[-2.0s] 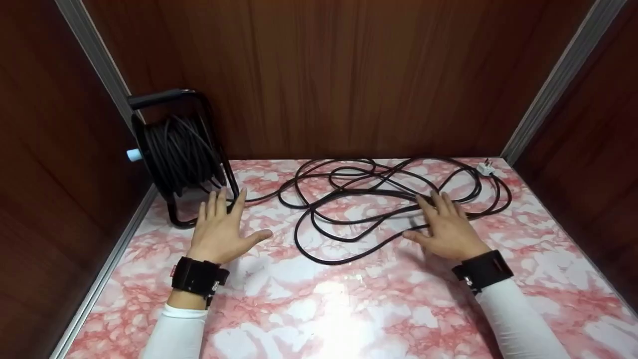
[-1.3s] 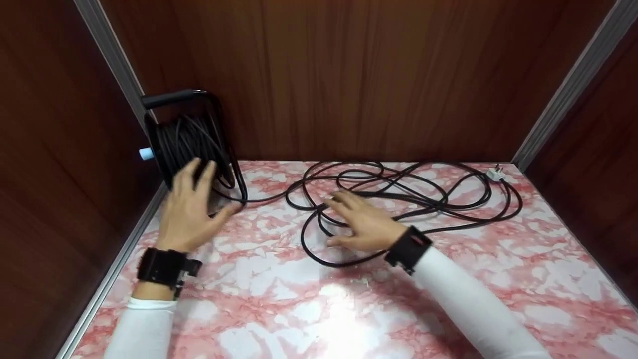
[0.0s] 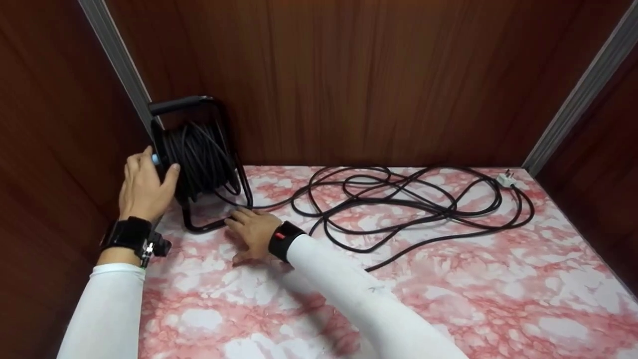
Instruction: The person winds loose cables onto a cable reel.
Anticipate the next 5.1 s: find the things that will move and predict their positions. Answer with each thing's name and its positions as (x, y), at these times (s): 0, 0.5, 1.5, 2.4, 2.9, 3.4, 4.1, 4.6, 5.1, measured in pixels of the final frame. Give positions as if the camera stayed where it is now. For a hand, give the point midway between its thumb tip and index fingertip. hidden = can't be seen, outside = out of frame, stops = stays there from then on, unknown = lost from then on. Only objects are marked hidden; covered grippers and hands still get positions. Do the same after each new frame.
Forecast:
black cable reel: (196, 161) (197, 160) (198, 161) (206, 166) (221, 177) (234, 183) (245, 191) (247, 189) (243, 198)
left hand: (167, 150) (168, 150) (167, 150) (177, 165) (202, 185) (231, 198) (214, 137) (225, 128) (214, 146)
right hand: (234, 234) (234, 228) (232, 231) (243, 233) (267, 245) (287, 248) (304, 222) (296, 222) (296, 221)

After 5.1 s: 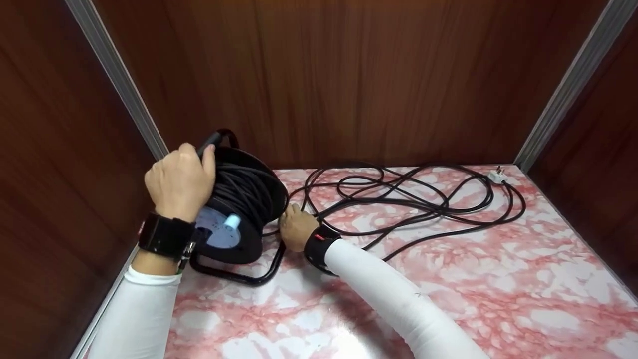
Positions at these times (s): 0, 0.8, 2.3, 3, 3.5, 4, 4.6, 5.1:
left hand: (206, 153) (215, 154) (225, 151) (225, 150) (226, 150) (226, 151) (217, 151) (258, 216)
right hand: (291, 223) (278, 269) (331, 240) (298, 213) (321, 248) (367, 263) stops

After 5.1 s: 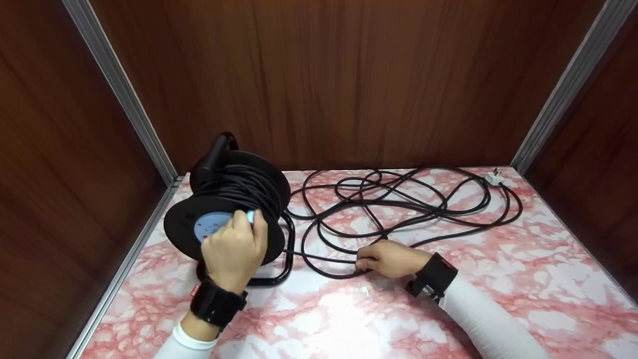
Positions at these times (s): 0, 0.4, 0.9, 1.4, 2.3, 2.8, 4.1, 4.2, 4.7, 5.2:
left hand: (256, 218) (267, 228) (274, 235) (280, 252) (264, 267) (250, 270) (197, 250) (196, 249) (191, 247) (185, 227)
right hand: (364, 264) (361, 264) (355, 266) (358, 257) (370, 255) (374, 252) (386, 242) (387, 244) (409, 214) (389, 231)

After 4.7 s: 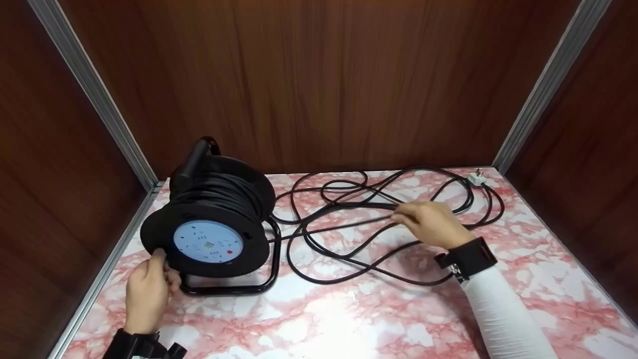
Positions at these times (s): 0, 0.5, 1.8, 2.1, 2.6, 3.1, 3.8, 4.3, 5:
left hand: (170, 256) (162, 236) (207, 219) (238, 231) (248, 237) (251, 240) (264, 253) (263, 267) (255, 272)
right hand: (394, 217) (375, 234) (374, 230) (369, 237) (374, 242) (383, 233) (384, 238) (360, 253) (370, 244)

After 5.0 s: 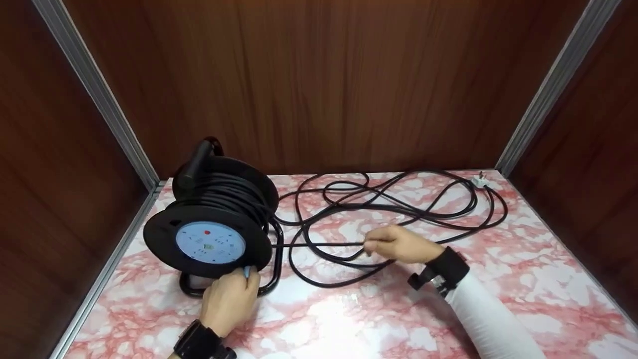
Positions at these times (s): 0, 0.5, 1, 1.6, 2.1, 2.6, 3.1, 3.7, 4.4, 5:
left hand: (257, 274) (240, 278) (230, 280) (217, 278) (216, 278) (194, 272) (166, 250) (164, 230) (184, 223) (209, 223)
right hand: (373, 246) (384, 242) (380, 246) (396, 240) (403, 234) (388, 241) (394, 234) (382, 243) (389, 231) (386, 237)

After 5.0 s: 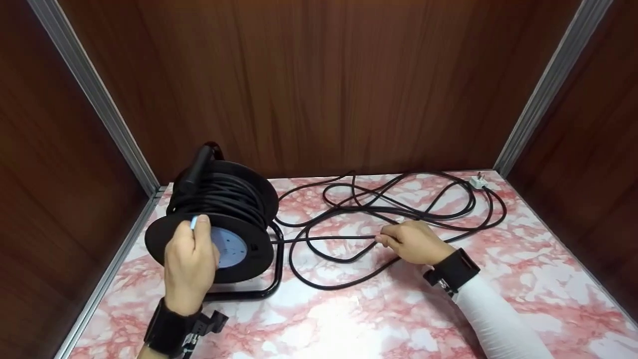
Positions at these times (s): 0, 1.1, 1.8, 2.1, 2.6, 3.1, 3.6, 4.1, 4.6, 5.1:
left hand: (210, 225) (265, 251) (269, 266) (264, 271) (258, 277) (253, 279) (245, 281) (235, 283) (229, 283) (227, 282)
right hand: (386, 238) (386, 237) (392, 236) (388, 242) (393, 234) (400, 232) (405, 236) stops

